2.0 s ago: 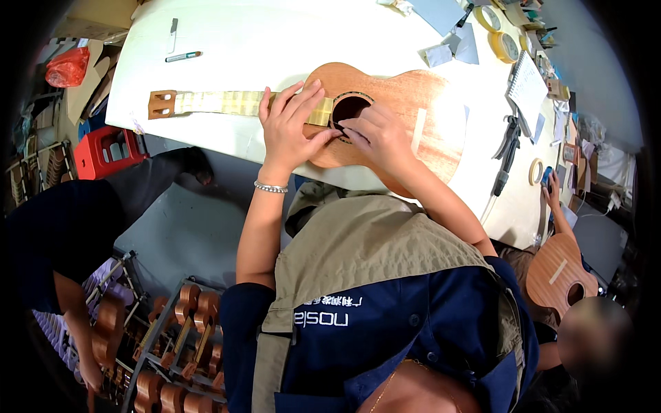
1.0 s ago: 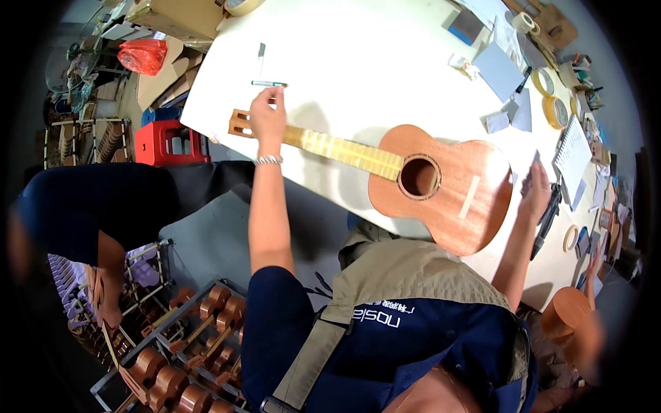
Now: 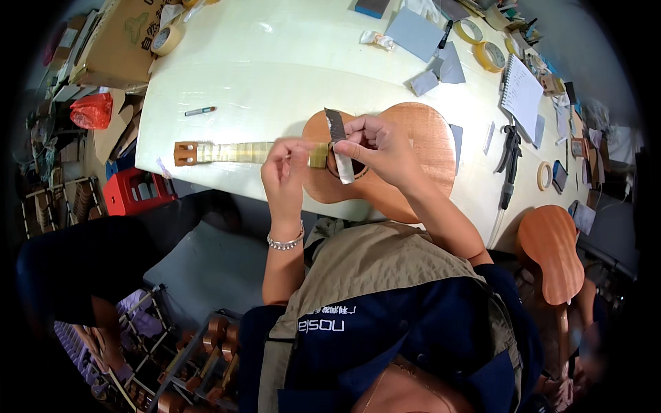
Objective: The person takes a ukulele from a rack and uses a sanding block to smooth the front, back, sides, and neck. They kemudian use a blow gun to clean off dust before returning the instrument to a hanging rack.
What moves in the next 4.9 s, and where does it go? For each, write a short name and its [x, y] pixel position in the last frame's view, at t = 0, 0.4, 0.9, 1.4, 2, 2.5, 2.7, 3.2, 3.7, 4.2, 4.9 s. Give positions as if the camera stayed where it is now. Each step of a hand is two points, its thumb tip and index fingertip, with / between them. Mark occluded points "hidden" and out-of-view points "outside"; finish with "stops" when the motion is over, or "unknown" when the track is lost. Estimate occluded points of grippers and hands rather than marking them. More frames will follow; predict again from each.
wooden ukulele: [372, 165] [372, 165] [372, 165] [372, 165] [372, 165] [363, 156] stops
blade with white taped handle: [340, 146] [341, 190] [340, 204] [347, 210] [350, 170] [339, 169] stops
left hand: [317, 148]/[312, 147] [324, 158]/[319, 158] [260, 212]/[257, 215] [319, 192]/[314, 190] [272, 221]/[264, 219] [333, 169]/[316, 134] [332, 169]/[316, 132] [333, 169]/[310, 130] stops
right hand: [338, 146]/[340, 136] [338, 182]/[338, 162] [339, 200]/[337, 184] [341, 204]/[341, 195] [355, 172]/[354, 165] [349, 166]/[343, 160] [351, 175]/[342, 166] stops

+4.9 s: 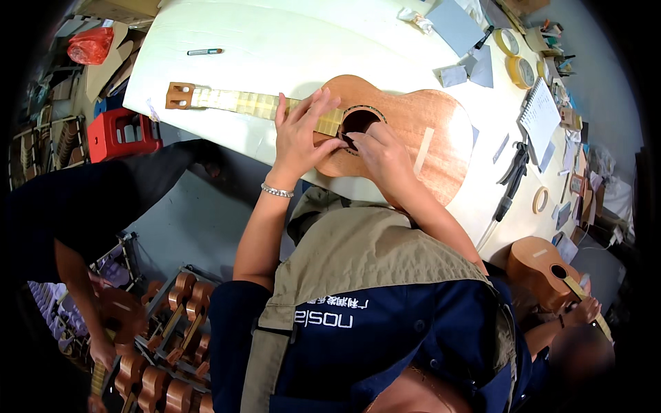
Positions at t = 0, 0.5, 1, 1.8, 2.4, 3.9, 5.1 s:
wooden ukulele: [382, 132] [380, 132] [381, 132] [379, 131] [379, 132] [381, 138] [527, 244]
blade with white taped handle: [351, 142] [351, 142] [350, 143] [350, 143] [349, 146] [521, 145] [521, 145]
long gray sanding pad: [475, 137] [475, 137] [475, 137] [475, 137] [475, 137] [501, 128] [452, 122]
left hand: [344, 141]/[328, 91] [345, 142]/[328, 90] [344, 139]/[327, 88] [342, 140]/[325, 91] [343, 140]/[326, 90] [240, 7]/[257, 18] unknown
right hand: [360, 149]/[355, 137] [360, 149]/[353, 136] [360, 149]/[353, 136] [361, 148]/[353, 135] [363, 152]/[354, 138] [485, 149]/[497, 134] [432, 183]/[442, 112]

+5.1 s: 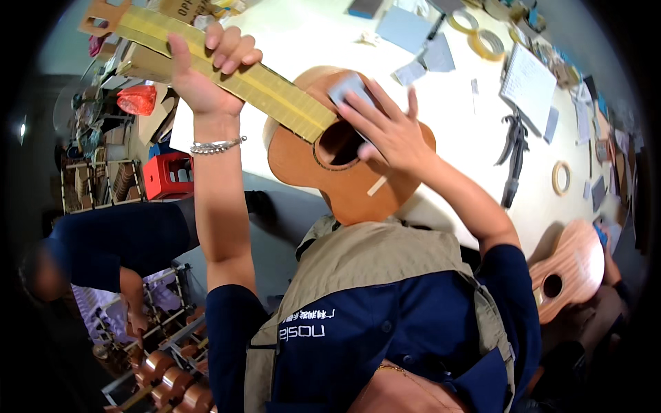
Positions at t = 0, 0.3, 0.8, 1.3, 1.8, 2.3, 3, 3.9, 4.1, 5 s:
wooden ukulele: [346, 147] [345, 153] [334, 158] [332, 167] [330, 168] [326, 163] [333, 162] [339, 160] [338, 161] [348, 163]
long gray sanding pad: [356, 103] [385, 124] [379, 127] [329, 117] [399, 156] [410, 163] [392, 134] [426, 137] [416, 178] [370, 148]
left hand: [168, 41]/[207, 51] [166, 79]/[186, 82] [146, 169]/[156, 168] [153, 215]/[158, 211] [151, 208]/[160, 210] [149, 191]/[157, 192] [155, 185]/[165, 186] [156, 178]/[164, 181] [154, 181]/[163, 185] [155, 184]/[163, 184]
right hand: [343, 154]/[332, 98] [349, 158]/[357, 105] [365, 136]/[374, 104] [328, 140]/[331, 101] [367, 184]/[374, 151] [384, 188]/[391, 153] [392, 140]/[393, 114] [432, 154]/[441, 146] [419, 197]/[421, 182] [368, 168]/[377, 131]

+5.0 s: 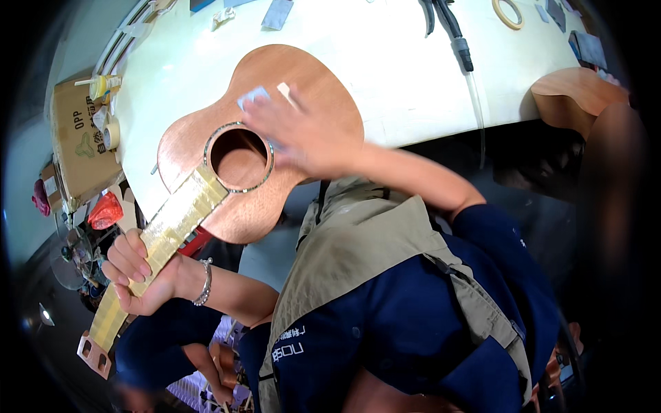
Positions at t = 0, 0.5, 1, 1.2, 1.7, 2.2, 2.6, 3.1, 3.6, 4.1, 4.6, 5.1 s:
wooden ukulele: [258, 141] [255, 144] [240, 150] [240, 153] [226, 161] [221, 159] [240, 141] [115, 218] [122, 258] [162, 208] [170, 165] [180, 157]
long gray sanding pad: [261, 114] [284, 151] [292, 145] [241, 179] [243, 209] [208, 228] [305, 154] [218, 41] [188, 57] [183, 51] [264, 51] [208, 64]
left hand: [117, 289]/[126, 283] [113, 279]/[121, 273] [113, 274]/[122, 269] [114, 283]/[125, 277] [103, 268]/[113, 257] [97, 269]/[108, 258] [99, 263]/[110, 254] [44, 314]/[59, 223] [45, 320]/[73, 215] [55, 307]/[69, 245] [101, 324]/[110, 286] [105, 318]/[118, 289]
right hand: [287, 129]/[268, 89] [296, 211]/[278, 145] [295, 199]/[269, 147] [259, 231]/[235, 166] [283, 222]/[238, 219] [269, 237]/[217, 229] [324, 193]/[299, 152] [282, 104]/[229, 38] [247, 122]/[185, 67] [226, 124]/[159, 79] [284, 108]/[263, 44] [221, 141]/[205, 65]

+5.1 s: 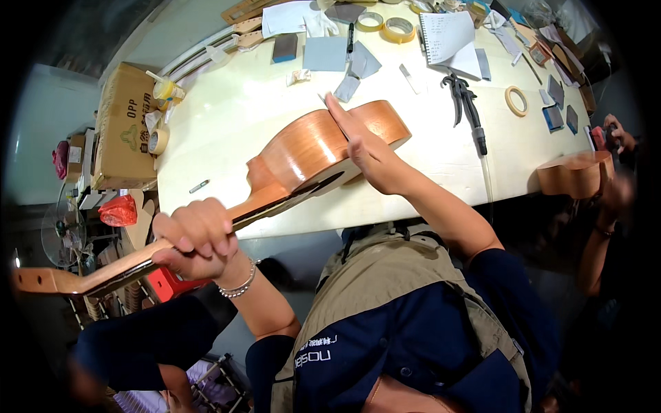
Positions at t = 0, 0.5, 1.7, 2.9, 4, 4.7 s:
wooden ukulele: [315, 155] [282, 172] [271, 186] [322, 118] [265, 186] [275, 188]
long gray sanding pad: [333, 107] [355, 106] [353, 148] [328, 103] [312, 145] [317, 119]
left hand: [150, 266]/[184, 245] [148, 257]/[167, 256] [215, 211]/[220, 205] [282, 59]/[262, 56] [160, 221]/[177, 226] [168, 231]/[182, 244]
right hand: [329, 162]/[324, 107] [324, 166]/[321, 115] [361, 158]/[353, 143] [306, 177]/[313, 106] [312, 185]/[301, 149] [303, 140]/[298, 117]

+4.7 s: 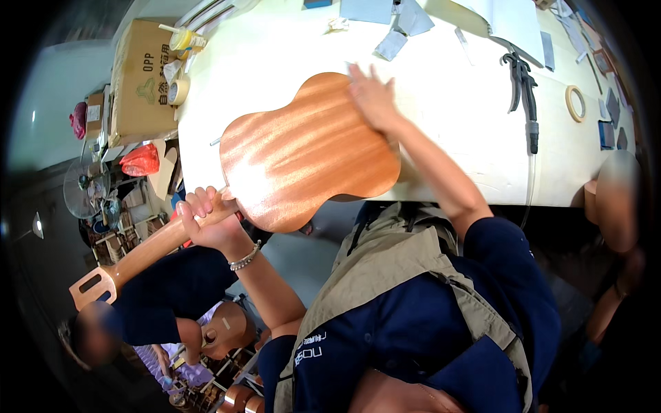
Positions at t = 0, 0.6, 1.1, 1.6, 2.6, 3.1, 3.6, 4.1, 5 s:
wooden ukulele: [299, 155] [312, 143] [306, 148] [313, 155] [298, 120] [296, 128] [305, 154] [335, 113] [345, 95]
long gray sanding pad: [355, 77] [243, 189] [310, 172] [470, 129] [374, 70] [377, 111] [441, 115] [433, 114] [433, 114]
small folded gray sandpaper: [389, 45] [389, 45] [389, 45] [389, 45] [389, 45] [389, 45] [389, 45] [392, 44] [332, 8]
left hand: [179, 203]/[194, 215] [173, 193]/[193, 206] [173, 198]/[194, 207] [145, 150]/[170, 117] [216, 87]/[205, 68] [221, 79]/[209, 72] [246, 88]/[225, 49] [289, 12]/[317, 9] outside
right hand: [337, 100]/[332, 72] [283, 219]/[259, 173] [323, 221]/[311, 173] [471, 139]/[474, 93] [372, 75]/[374, 48] [374, 123]/[375, 83] [428, 123]/[440, 99] [398, 62]/[390, 49] [341, 20]/[344, 6]

